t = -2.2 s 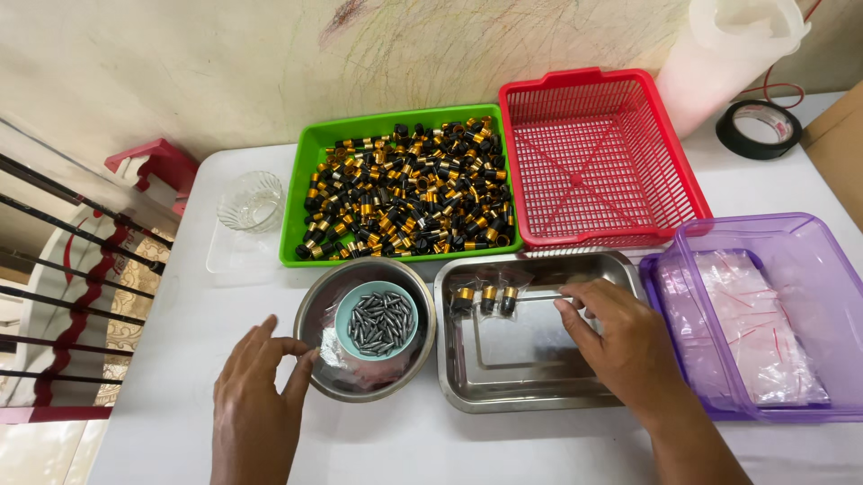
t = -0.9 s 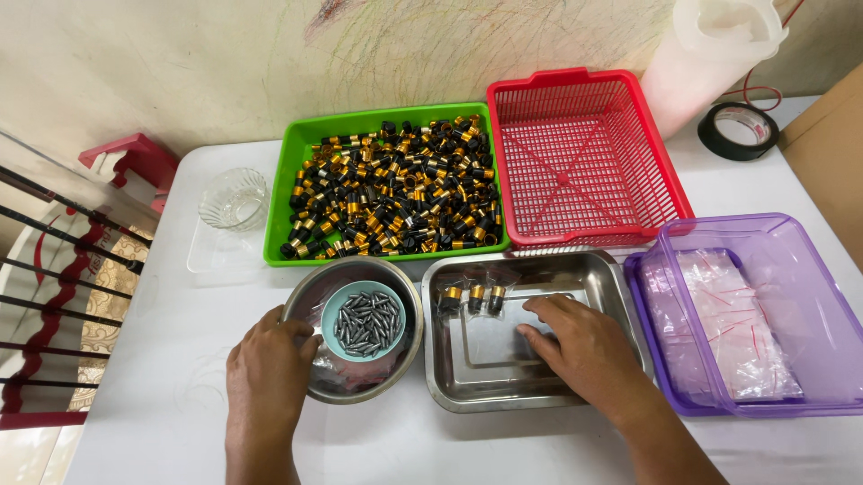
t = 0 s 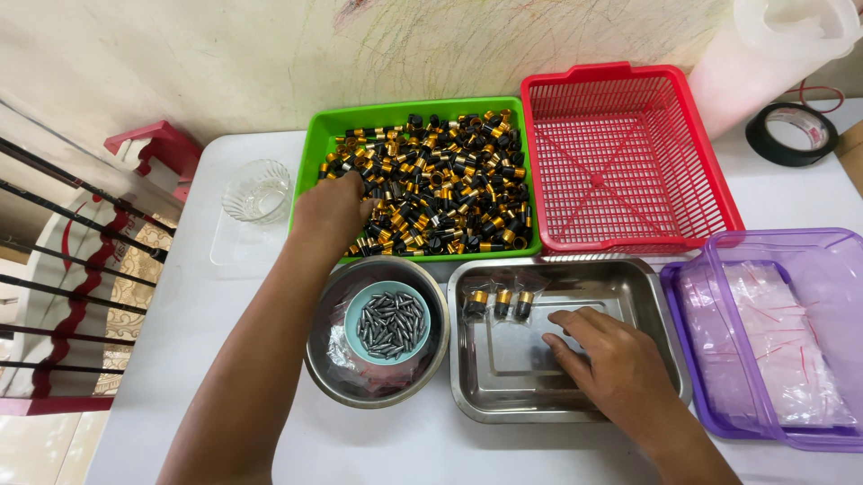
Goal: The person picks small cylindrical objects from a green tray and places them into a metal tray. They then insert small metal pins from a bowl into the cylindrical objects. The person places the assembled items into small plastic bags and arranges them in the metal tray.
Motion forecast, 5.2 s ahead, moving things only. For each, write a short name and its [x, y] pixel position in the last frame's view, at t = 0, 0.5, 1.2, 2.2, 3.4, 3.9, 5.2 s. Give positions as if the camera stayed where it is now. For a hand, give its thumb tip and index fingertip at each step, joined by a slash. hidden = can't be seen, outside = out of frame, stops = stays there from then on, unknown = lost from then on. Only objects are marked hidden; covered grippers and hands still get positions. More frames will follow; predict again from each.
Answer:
black and gold cylindrical cap: hidden [365, 172] [539, 325] [548, 328] [547, 349] [545, 357] [534, 360]
left hand: [374, 203]/[353, 198] [358, 187]/[361, 172] [543, 343]/[522, 313] [536, 341]/[541, 315] [542, 355]/[537, 347] [525, 333]/[531, 356] [518, 337]/[524, 362]
right hand: [550, 339]/[553, 320] [549, 342]/[554, 323] [549, 349]/[578, 296] [557, 349]/[549, 314] [550, 356]/[544, 356] [535, 373]/[533, 344] [530, 375]/[532, 350]

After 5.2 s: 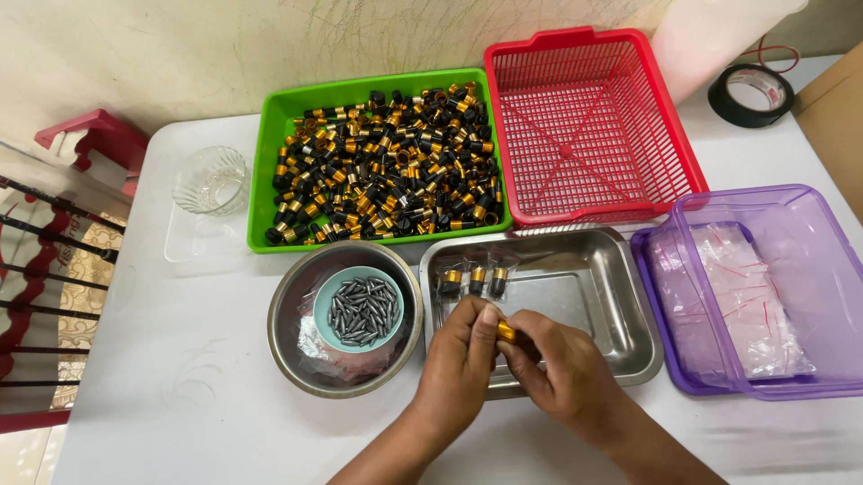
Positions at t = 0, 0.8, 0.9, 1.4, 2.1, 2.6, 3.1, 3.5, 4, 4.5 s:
black and gold cylindrical cap: [510, 334] [556, 314] [569, 316] [562, 303] [570, 297] [565, 308] [563, 307] [562, 309] [556, 308] [564, 296]
small clear zip bag: hidden hidden hidden hidden hidden hidden hidden [313, 307] [313, 306] [293, 299]
left hand: [492, 312]/[500, 337] [520, 347]/[545, 324] [523, 356]/[555, 340] [486, 319]/[478, 290] [296, 336]/[295, 325] [312, 334]/[299, 320] [312, 334]/[300, 334] [313, 327]/[303, 342] [317, 323]/[306, 331] [271, 301]/[266, 306]
right hand: [506, 349]/[507, 324] [564, 300]/[549, 315] [586, 285]/[562, 307] [551, 297]/[539, 279] [580, 276]/[560, 288] [573, 283]/[555, 287] [567, 287]/[550, 291] [564, 286]/[550, 292] [559, 287]/[546, 293] [572, 290]/[551, 288]

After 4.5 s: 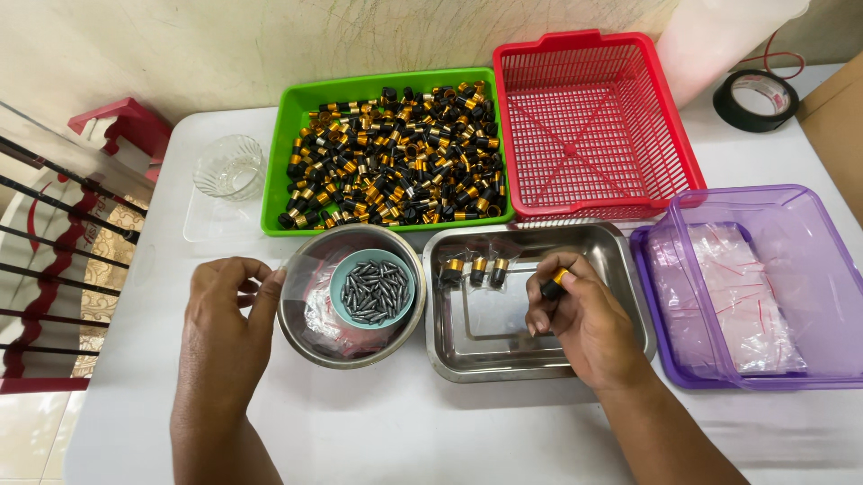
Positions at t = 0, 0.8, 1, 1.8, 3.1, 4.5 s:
black and gold cylindrical cap: [556, 283] [551, 316] [552, 312] [556, 292] [566, 313] hidden
small clear zip bag: [299, 276] [524, 278] [528, 268] [510, 280] [515, 294] [513, 300]
left hand: [279, 276]/[274, 282] [511, 279]/[496, 252] [504, 278]/[492, 244] [501, 278]/[497, 275] [515, 294]/[509, 297] [508, 293]/[506, 299]
right hand: [564, 278]/[544, 275] [545, 282]/[516, 274] [556, 273]/[540, 274] [557, 285]/[538, 258] [560, 285]/[539, 291] [519, 304]/[513, 315]

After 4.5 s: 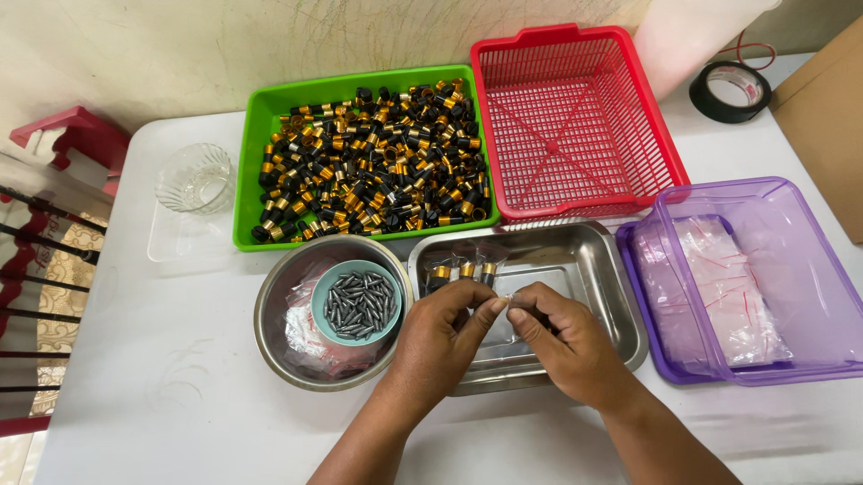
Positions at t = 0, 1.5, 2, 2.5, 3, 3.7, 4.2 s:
black and gold cylindrical cap: hidden hidden [553, 291] [541, 283] [546, 275] [539, 284] [523, 294]
small clear zip bag: [506, 310] [519, 335] [509, 300] [501, 302] stops
left hand: [500, 303]/[498, 309] [546, 358]/[537, 308] [518, 322]/[501, 288] [514, 320]/[501, 285] [520, 325]/[498, 285] stops
right hand: [511, 314]/[506, 325] [526, 305]/[531, 333] [551, 289]/[542, 271] [544, 289]/[528, 272] [560, 286]/[558, 263] [549, 300]/[550, 274] [534, 308]/[535, 283]

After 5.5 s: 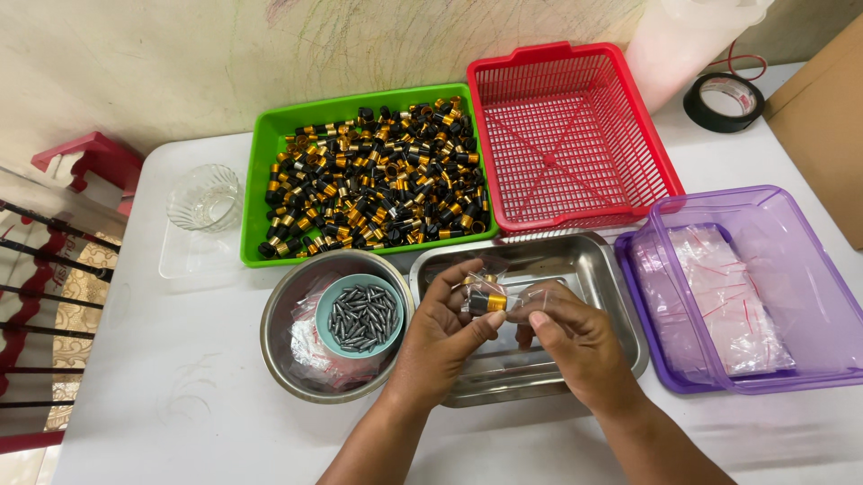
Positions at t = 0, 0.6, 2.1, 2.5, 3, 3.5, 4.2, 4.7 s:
black and gold cylindrical cap: [487, 303] [502, 327] [504, 329] [501, 332] hidden hidden hidden hidden
small clear zip bag: [496, 302] [504, 319] [501, 320] [499, 322] [497, 321] [494, 328] stops
left hand: [500, 315]/[483, 264] [514, 329]/[503, 311] [501, 312]/[508, 316] [502, 314]/[507, 309] [508, 317]/[508, 310] [512, 319]/[510, 313] stops
right hand: [534, 318]/[505, 318] [530, 316]/[521, 314] [522, 319]/[511, 319] [522, 324]/[512, 316] [527, 318]/[522, 313] [520, 321]/[517, 322] [517, 318]/[513, 322] [516, 328]/[501, 333]

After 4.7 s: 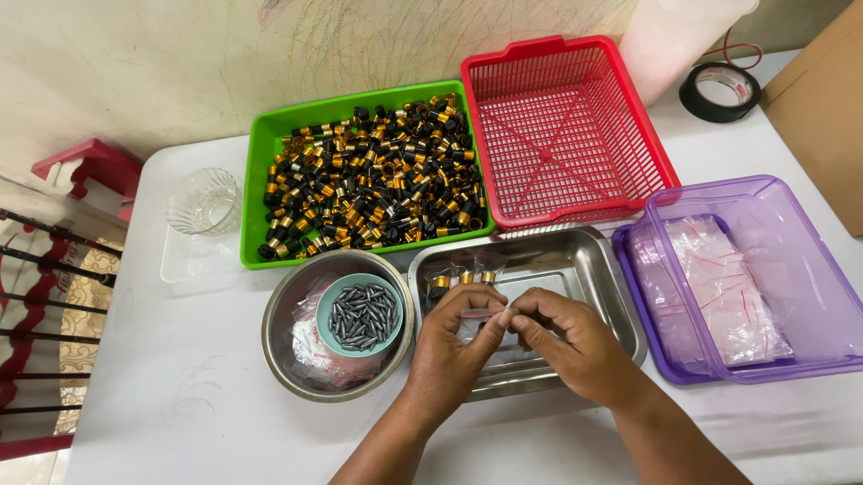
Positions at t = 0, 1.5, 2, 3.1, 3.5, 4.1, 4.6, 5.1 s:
black and gold cylindrical cap: hidden hidden [514, 368] [548, 354] [559, 330] [526, 329] [503, 311] [501, 313]
small clear zip bag: [485, 325] [494, 341] [511, 360] [548, 349] [559, 324] [527, 316] [503, 294] [507, 297]
left hand: [509, 314]/[505, 313] [515, 336]/[510, 342] [512, 346]/[505, 353] [456, 309]/[453, 318] [483, 323]/[480, 299] [529, 355]/[524, 328] [505, 333]/[499, 315] [505, 331]/[502, 317]
right hand: [512, 323]/[498, 328] [523, 343]/[518, 355] [530, 351]/[533, 365] [579, 328]/[583, 346] [590, 303]/[592, 320] [561, 296]/[554, 309] [511, 328]/[507, 318] [514, 324]/[511, 328]

